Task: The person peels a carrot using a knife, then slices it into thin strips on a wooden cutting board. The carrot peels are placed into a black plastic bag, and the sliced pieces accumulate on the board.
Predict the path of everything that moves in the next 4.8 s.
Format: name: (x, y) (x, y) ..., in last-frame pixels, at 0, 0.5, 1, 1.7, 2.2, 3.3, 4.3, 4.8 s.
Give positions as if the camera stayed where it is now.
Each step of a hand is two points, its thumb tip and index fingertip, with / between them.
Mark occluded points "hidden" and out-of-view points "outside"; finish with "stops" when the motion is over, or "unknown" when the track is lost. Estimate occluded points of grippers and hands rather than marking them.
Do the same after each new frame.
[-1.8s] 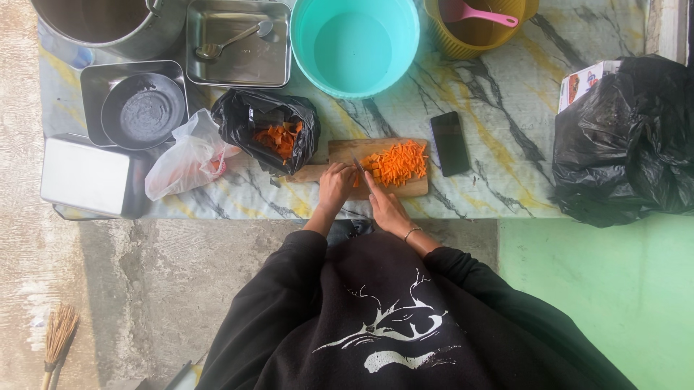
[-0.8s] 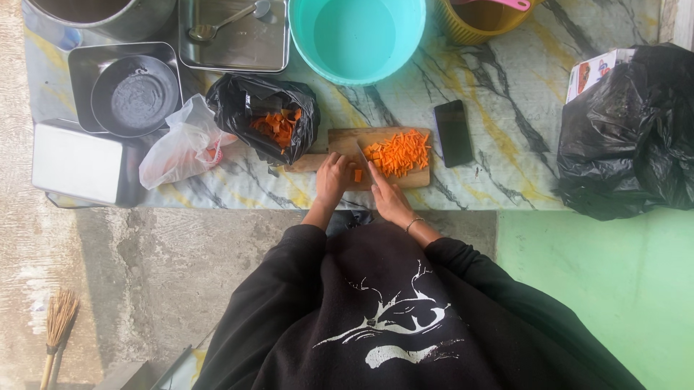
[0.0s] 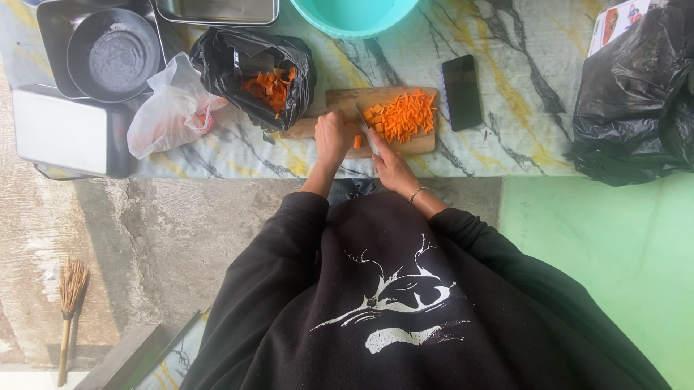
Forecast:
kitchen knife: (364, 122) (367, 125) (366, 126) (367, 126) (365, 124) (368, 127) (392, 134) (409, 177)
small carrot piece: (356, 125) (359, 123) (360, 120) (360, 120) (360, 120) (361, 123) (368, 114) hidden
left hand: (348, 124)/(343, 124) (357, 119)/(355, 114) (354, 120)/(356, 113) (357, 117)/(355, 115) (356, 117)/(356, 118) (356, 122)/(355, 120) (360, 139)/(367, 111) (359, 141)/(348, 143)
right hand: (372, 156)/(370, 125) (374, 156)/(374, 125) (373, 156)/(374, 124) (374, 156)/(374, 123) (373, 155)/(374, 122) (376, 147)/(378, 112) (405, 165)/(393, 144) (403, 174)/(403, 153)

